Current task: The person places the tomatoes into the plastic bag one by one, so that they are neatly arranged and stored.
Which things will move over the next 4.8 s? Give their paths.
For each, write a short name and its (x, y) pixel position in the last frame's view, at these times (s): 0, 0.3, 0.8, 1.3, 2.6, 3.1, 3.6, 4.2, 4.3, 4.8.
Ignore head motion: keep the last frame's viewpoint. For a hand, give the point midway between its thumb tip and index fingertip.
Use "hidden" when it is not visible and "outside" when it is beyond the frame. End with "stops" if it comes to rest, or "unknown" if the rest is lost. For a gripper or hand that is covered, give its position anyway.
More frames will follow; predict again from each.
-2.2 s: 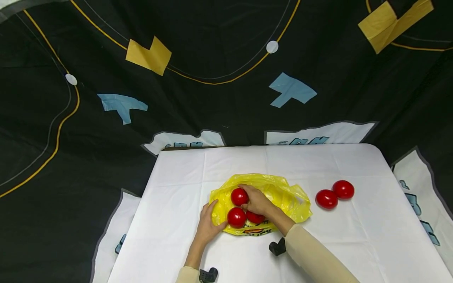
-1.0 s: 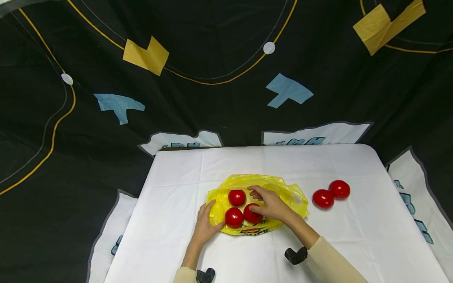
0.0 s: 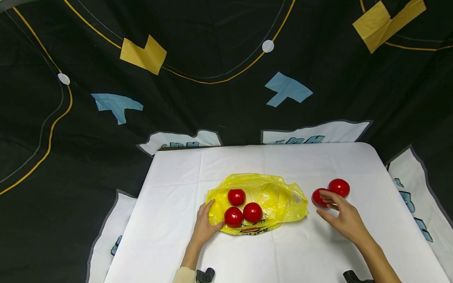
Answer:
red tomato: (321, 197) (321, 197) (321, 197) (321, 197) (322, 199) (323, 201) (323, 200) (319, 197) (318, 196) (310, 192)
right hand: (311, 201) (321, 201) (323, 201) (322, 200) (317, 199) (318, 200) (318, 200) (314, 197) (313, 197) (305, 193)

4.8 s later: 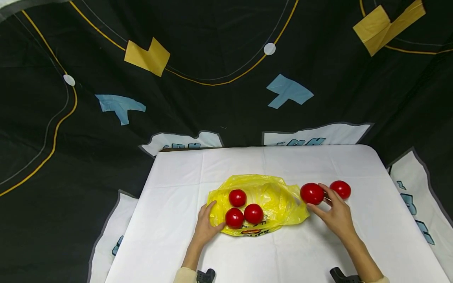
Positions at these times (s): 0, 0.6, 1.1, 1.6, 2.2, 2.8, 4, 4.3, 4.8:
red tomato: (311, 193) (301, 189) (288, 191) (275, 195) (261, 195) (257, 195) stops
right hand: (306, 194) (296, 189) (283, 191) (270, 195) (256, 195) (253, 193) (250, 195) stops

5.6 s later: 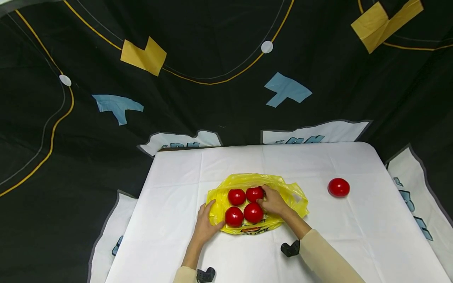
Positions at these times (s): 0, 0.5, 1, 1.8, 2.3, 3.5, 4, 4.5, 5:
right hand: (252, 195) (256, 192) (288, 194) (336, 188) (339, 189) (334, 188) (335, 189) (333, 194) (330, 194)

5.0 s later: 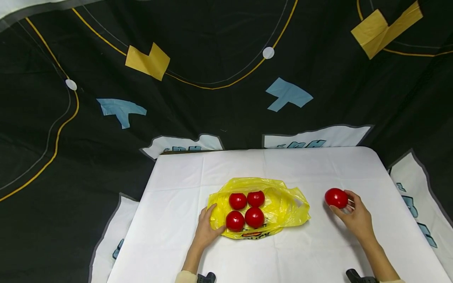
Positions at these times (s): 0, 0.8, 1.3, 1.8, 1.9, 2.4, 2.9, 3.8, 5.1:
red tomato: (336, 198) (322, 195) (306, 196) (294, 199) (292, 199) (285, 199) (282, 200) (275, 203) (275, 202)
right hand: (332, 198) (316, 195) (301, 196) (289, 199) (287, 199) (280, 199) (276, 201) stops

